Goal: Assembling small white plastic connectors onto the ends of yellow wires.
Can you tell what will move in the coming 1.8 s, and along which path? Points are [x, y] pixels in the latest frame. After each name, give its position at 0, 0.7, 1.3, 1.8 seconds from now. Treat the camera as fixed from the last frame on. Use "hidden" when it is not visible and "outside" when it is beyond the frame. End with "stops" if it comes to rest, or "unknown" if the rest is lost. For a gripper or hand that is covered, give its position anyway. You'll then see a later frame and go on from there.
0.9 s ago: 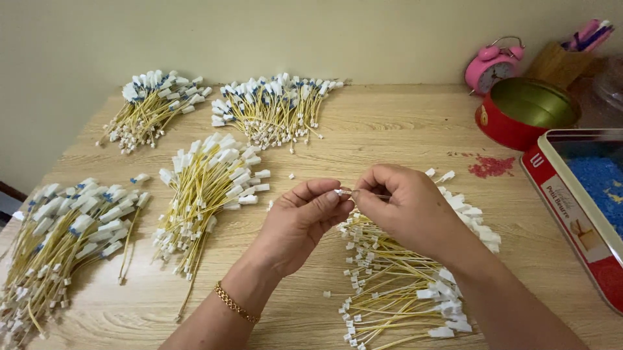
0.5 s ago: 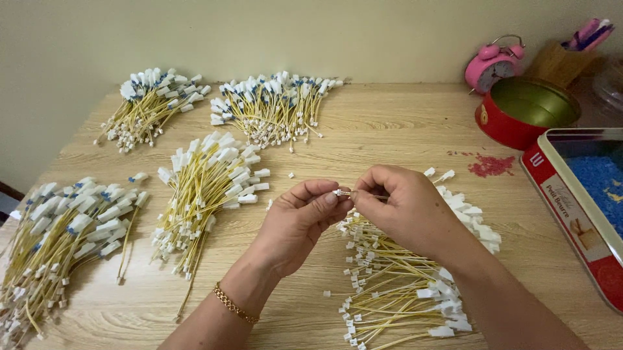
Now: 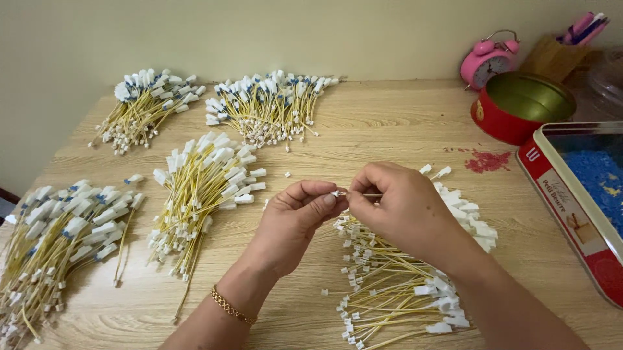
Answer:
yellow wire: [370, 195] [367, 197] [341, 196] [345, 192]

